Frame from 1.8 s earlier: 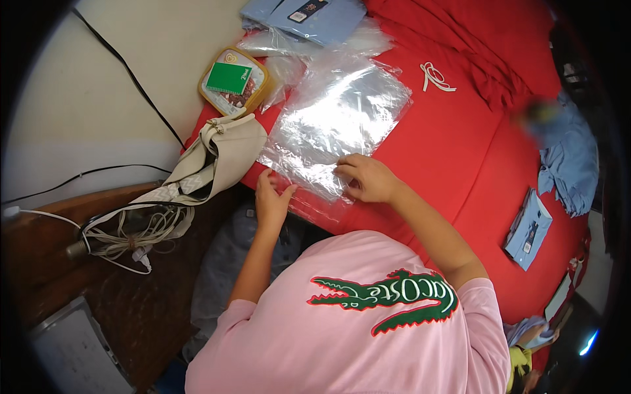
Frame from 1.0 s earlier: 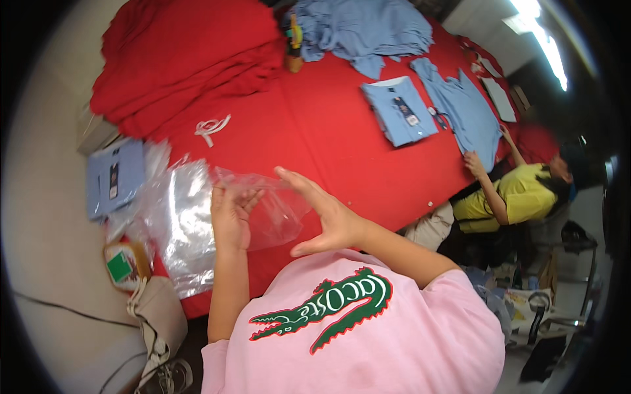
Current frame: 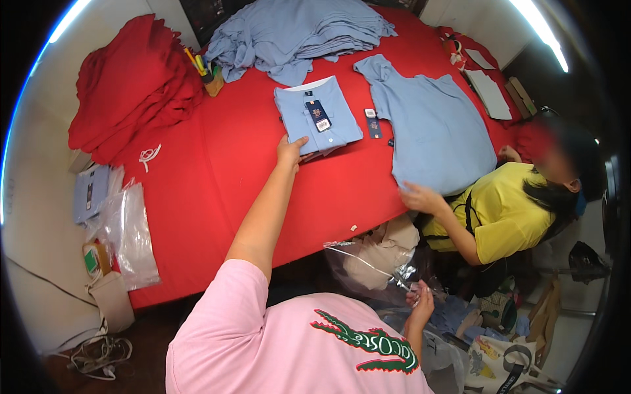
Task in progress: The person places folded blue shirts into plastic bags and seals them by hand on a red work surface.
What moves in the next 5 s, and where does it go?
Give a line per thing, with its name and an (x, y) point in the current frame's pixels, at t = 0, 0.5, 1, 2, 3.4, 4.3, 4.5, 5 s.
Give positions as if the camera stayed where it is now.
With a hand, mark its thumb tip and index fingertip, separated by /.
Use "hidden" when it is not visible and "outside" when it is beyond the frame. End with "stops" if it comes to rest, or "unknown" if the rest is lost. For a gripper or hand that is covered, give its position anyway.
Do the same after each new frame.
clear plastic bag: (375, 266) (319, 275) (294, 279) (330, 282) (266, 277) (254, 267) (259, 274) (267, 285)
folded blue shirt with tag: (317, 116) (249, 227) (244, 239) stops
left hand: (307, 138)/(299, 132) (236, 255)/(227, 244) (287, 269)/(295, 247) (339, 307)/(347, 275) (248, 283)/(248, 281) (220, 253)/(225, 251) (227, 266)/(229, 265) (232, 287)/(228, 286)
right hand: (423, 290)/(420, 283) (348, 271)/(339, 267) (313, 270)/(310, 265) (347, 282)/(345, 271) (289, 258)/(290, 254) (280, 241)/(282, 240) (284, 246)/(285, 246) (302, 268)/(304, 266)

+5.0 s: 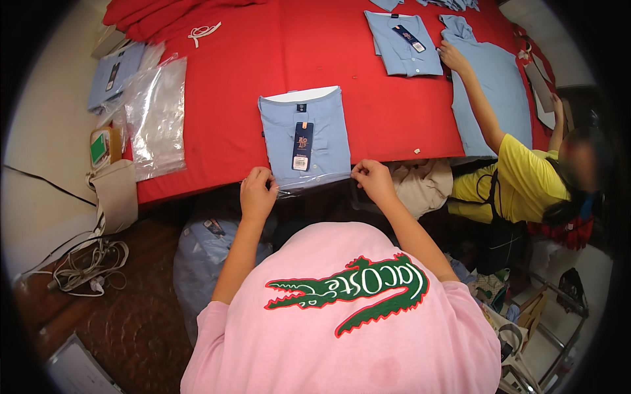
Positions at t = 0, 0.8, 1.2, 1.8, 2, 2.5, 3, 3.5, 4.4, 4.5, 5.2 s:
clear plastic bag: (314, 187) (314, 179) (311, 169) (309, 164) (309, 160) (309, 157) (310, 151) (306, 149) (306, 141) (304, 135) (272, 80)
folded blue shirt with tag: (305, 138) (305, 138) (305, 138) (305, 138) (305, 138) (305, 135) (306, 134) (305, 141) (306, 147) (304, 141) (271, 74)
left hand: (273, 183)/(269, 180) (281, 178)/(278, 169) (271, 160)/(267, 159) (268, 145)/(263, 143) (271, 138)/(268, 132) (278, 142)/(274, 138) (287, 134)/(283, 133) (280, 120)/(275, 122) (273, 92)/(268, 99) (268, 89)/(265, 95) (255, 157)/(249, 148)
right hand: (354, 177)/(356, 175) (347, 146)/(348, 145) (342, 146)/(344, 141) (343, 142)/(346, 141) (344, 137)/(347, 138) (343, 121)/(344, 115) (308, 104)/(303, 91) (293, 106)/(289, 101) (327, 91)/(332, 92) (331, 80)/(336, 79) (335, 145)/(323, 137)

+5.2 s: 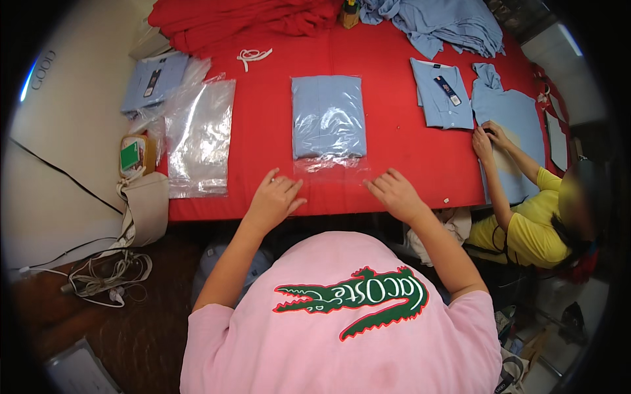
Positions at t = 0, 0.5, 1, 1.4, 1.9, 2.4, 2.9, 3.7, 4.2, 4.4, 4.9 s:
clear plastic bag: (328, 123) (328, 143) (326, 141) (328, 140) (334, 142) (334, 143) (336, 150) (333, 147) (333, 143) (326, 143) (330, 140)
folded blue shirt with tag: (328, 117) (328, 135) (327, 133) (329, 132) (335, 138) (335, 141) (335, 145) (333, 145) (333, 143) (326, 143) (330, 140)
left hand: (304, 196)/(299, 186) (335, 133)/(340, 112) (337, 137)/(340, 115) (324, 188)/(326, 177) (346, 181)/(349, 169) (320, 132)/(332, 120) (339, 161)/(345, 138) (318, 200)/(321, 193) (296, 168)/(290, 161) (331, 164)/(331, 143) (329, 146)/(326, 128)
right hand: (379, 193)/(369, 185) (336, 146)/(345, 120) (335, 144)/(342, 119) (341, 218)/(333, 204) (342, 146)/(345, 135) (344, 134)/(346, 136) (406, 236)/(405, 242) (377, 191)/(373, 188) (368, 152)/(374, 144) (341, 171)/(336, 146) (354, 159)/(353, 139)

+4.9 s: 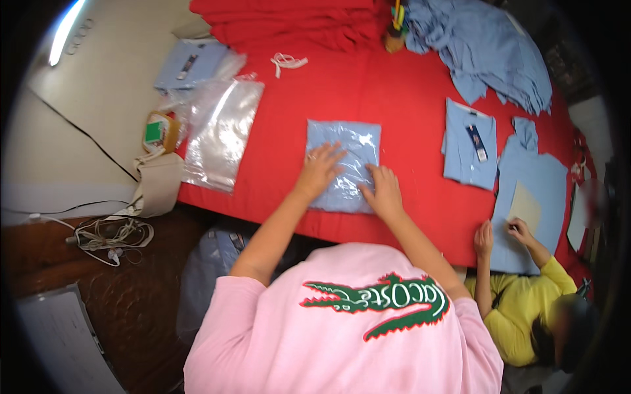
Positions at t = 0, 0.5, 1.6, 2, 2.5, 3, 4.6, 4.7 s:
clear plastic bag: (342, 165) (344, 162) (337, 159) (338, 144) (247, 85) (193, 50) (187, 55) (187, 55)
folded blue shirt with tag: (342, 165) (344, 162) (337, 159) (338, 144) (247, 85) (193, 50) (187, 55) (187, 55)
clear plastic bag: (222, 135) (222, 135) (222, 135) (222, 135) (222, 135) (222, 135) (288, 120) (299, 123)
left hand: (342, 170)/(344, 151) (313, 174)/(312, 174) (327, 202)/(318, 166) (317, 197)/(316, 161) (221, 109)/(224, 95) (185, 62)/(180, 47) (217, 120)/(213, 109) (217, 120)/(213, 108)
right hand: (362, 189)/(367, 170) (372, 179)/(374, 180) (362, 214)/(359, 183) (358, 174)/(350, 162) (292, 58)/(308, 36) (60, 160)/(54, 154) (336, 112)/(335, 114) (349, 124)/(347, 125)

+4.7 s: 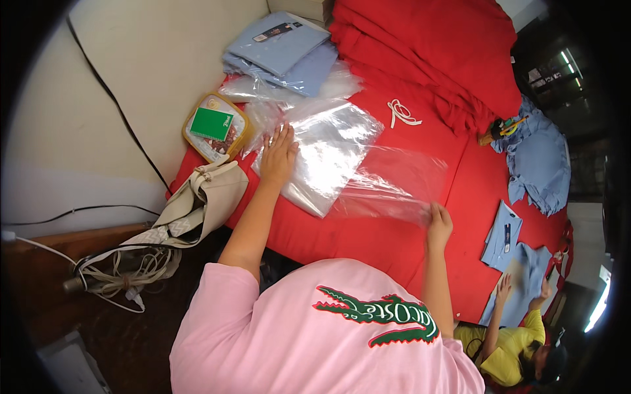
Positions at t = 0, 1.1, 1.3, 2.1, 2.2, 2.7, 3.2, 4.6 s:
clear plastic bag: (390, 184) (429, 335) (442, 361) (444, 280) (441, 280) (425, 262) (471, 299) (448, 367)
folded blue shirt with tag: (502, 235) (503, 237) (499, 234) (421, 267) (419, 266) (416, 264) (427, 278) (427, 278)
left hand: (295, 145)/(290, 126) (488, 243)/(481, 236) (480, 235)/(475, 225) (384, 265)/(378, 250) (390, 261)/(386, 249) (395, 260)/(391, 254) (449, 272)/(464, 227) (451, 354)/(475, 352)
right hand: (437, 203)/(433, 202) (422, 365)/(418, 356) (451, 369)/(448, 362) (404, 319)/(407, 315) (419, 308)/(421, 303) (457, 230)/(460, 221) (487, 293)/(488, 288) (462, 359)/(464, 356)

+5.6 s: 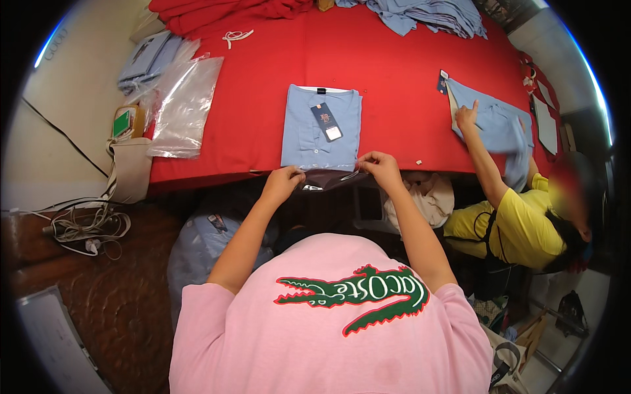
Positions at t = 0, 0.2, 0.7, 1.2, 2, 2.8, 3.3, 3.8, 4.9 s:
clear plastic bag: (330, 179) (324, 165) (315, 165) (318, 167) (314, 179) (324, 175) (317, 172) (321, 159) (321, 164)
left hand: (303, 177)/(302, 177) (297, 169)/(296, 170) (285, 163)/(282, 165) (288, 163)/(283, 157) (279, 168)/(275, 167) (290, 184)/(288, 184) (276, 169)/(272, 170) (284, 136)/(281, 136) (297, 139)/(291, 136)
right hand: (362, 161)/(362, 162) (352, 144)/(352, 144) (346, 147)/(347, 146) (347, 150)/(346, 151) (347, 168)/(349, 166) (360, 159)/(360, 157) (350, 154)/(350, 154) (358, 149)/(359, 149) (358, 162)/(361, 153)

